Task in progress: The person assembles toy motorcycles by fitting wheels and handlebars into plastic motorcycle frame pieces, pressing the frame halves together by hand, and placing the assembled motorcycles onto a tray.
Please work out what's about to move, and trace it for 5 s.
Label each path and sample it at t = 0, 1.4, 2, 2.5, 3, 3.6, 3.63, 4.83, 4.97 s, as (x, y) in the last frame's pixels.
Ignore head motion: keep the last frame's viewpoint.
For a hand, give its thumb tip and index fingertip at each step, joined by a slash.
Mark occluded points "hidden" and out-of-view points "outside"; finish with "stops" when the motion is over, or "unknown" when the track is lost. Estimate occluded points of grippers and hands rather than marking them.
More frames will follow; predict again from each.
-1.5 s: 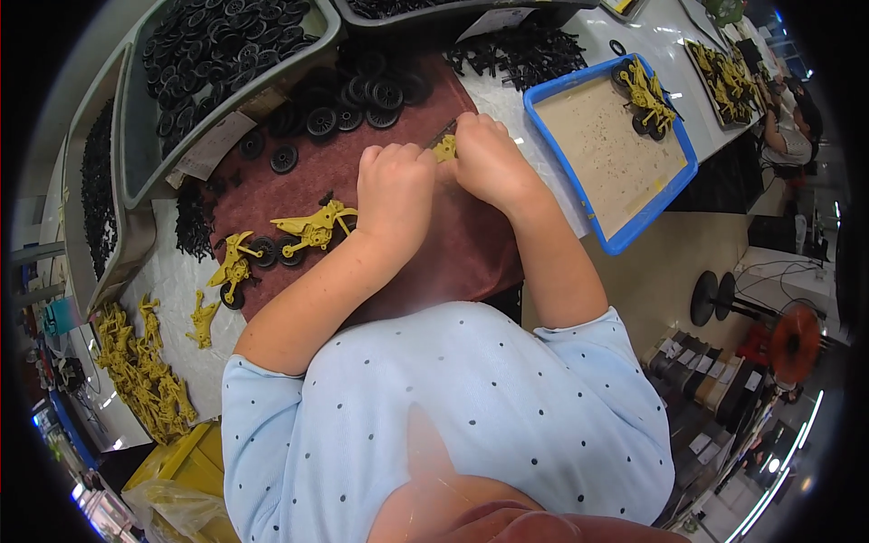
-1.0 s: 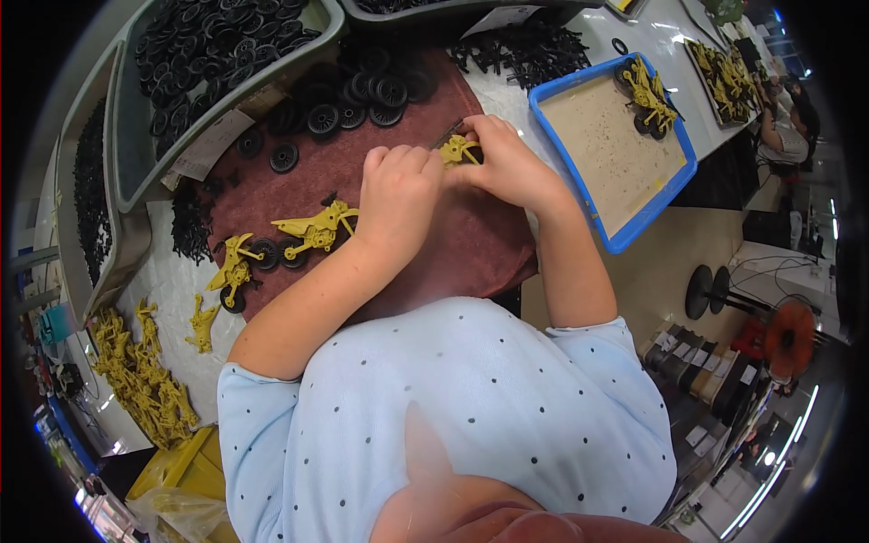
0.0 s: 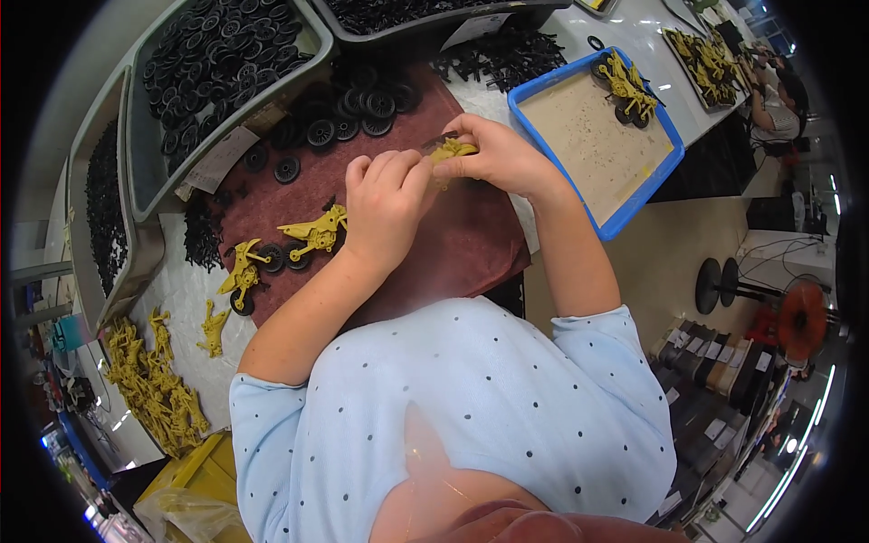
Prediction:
yellow toy motorcycle: (440, 155) (396, 182) (396, 238) (393, 273) (415, 293) (394, 251) (394, 249) (385, 224) (391, 202)
left hand: (425, 191)/(429, 164) (399, 213)/(396, 165) (396, 272)/(387, 210) (401, 298)/(377, 259) (412, 307)/(401, 276) (418, 291)/(388, 238) (417, 289)/(387, 235) (406, 243)/(396, 186) (395, 229)/(392, 195)
right hand: (436, 167)/(442, 143) (408, 207)/(413, 173) (422, 235)/(414, 215) (412, 260)/(416, 231) (439, 263)/(425, 245) (406, 274)/(412, 224) (406, 272)/(412, 221) (401, 251)/(407, 212) (409, 242)/(410, 195)

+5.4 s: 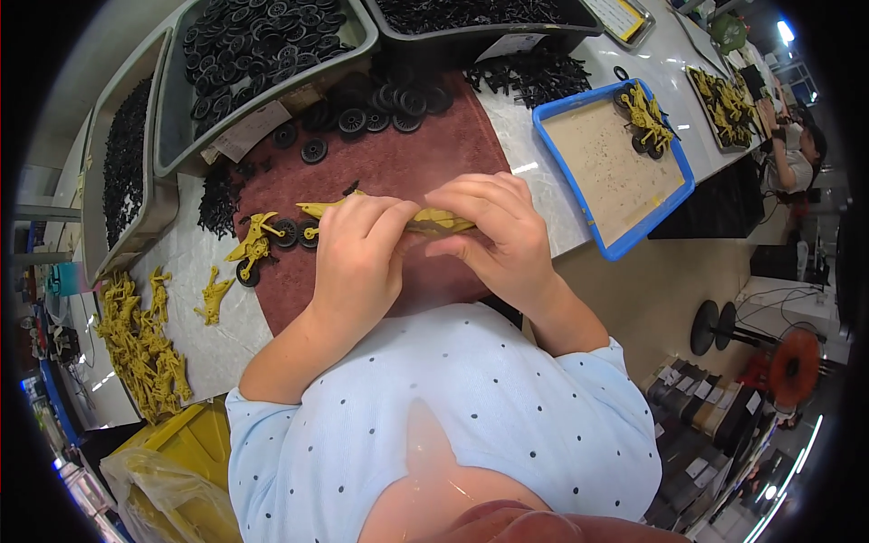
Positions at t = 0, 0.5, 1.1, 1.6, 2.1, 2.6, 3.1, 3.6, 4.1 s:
yellow toy motorcycle: (421, 219) (421, 226) (435, 254) (433, 237) (430, 253) (419, 224) (422, 213) (405, 202) (413, 215)
left hand: (406, 237)/(413, 212) (409, 242)/(411, 224) (412, 224)/(438, 263) (420, 259)/(421, 221) (403, 262)/(418, 239) (420, 248)/(409, 219) (418, 241)/(412, 210) (407, 254)/(409, 214) (413, 258)/(404, 221)
right hand: (429, 254)/(436, 196) (427, 248)/(433, 203) (451, 273)/(443, 210) (435, 262)/(443, 216) (430, 271)/(446, 235) (445, 249)/(459, 190) (434, 231)/(447, 217) (430, 227)/(452, 219) (425, 233)/(445, 204)

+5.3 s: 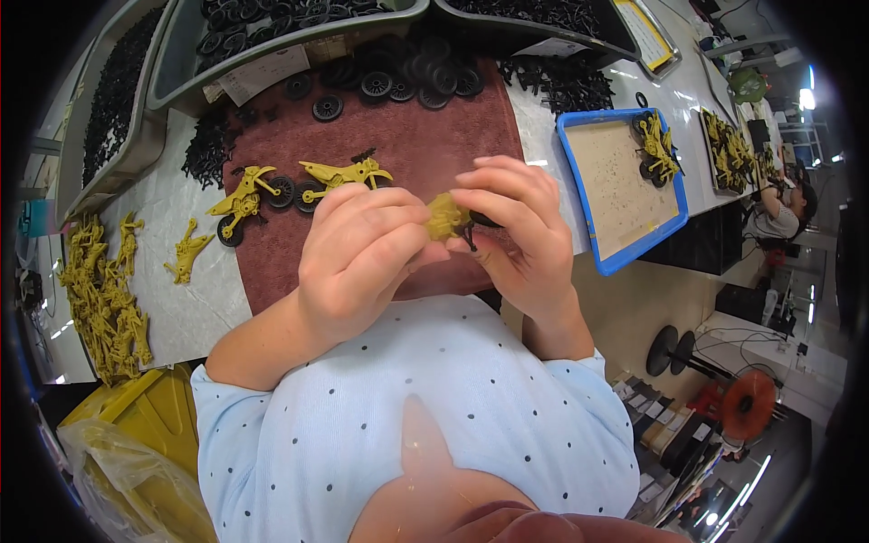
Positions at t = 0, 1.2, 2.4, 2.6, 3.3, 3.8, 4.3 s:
yellow toy motorcycle: (439, 217) (435, 202) (414, 200) (474, 157) (366, 180) (362, 171) (645, 136)
yellow toy motorcycle: (345, 178) (345, 178) (345, 178) (345, 178) (345, 178) (352, 189) (631, 134)
yellow toy motorcycle: (246, 200) (246, 200) (246, 200) (246, 200) (257, 194) (260, 187) (291, 164)
left hand: (443, 254)/(423, 233) (414, 230)/(384, 153) (368, 207)/(372, 175) (265, 159)/(266, 133) (263, 215)/(240, 175) (252, 216)/(244, 174) (283, 190)/(284, 141)
right hand: (457, 237)/(456, 203) (468, 211)/(465, 167) (442, 213)/(446, 174) (492, 165)/(520, 126) (378, 207)/(364, 146) (387, 197)/(381, 160) (619, 145)/(638, 135)

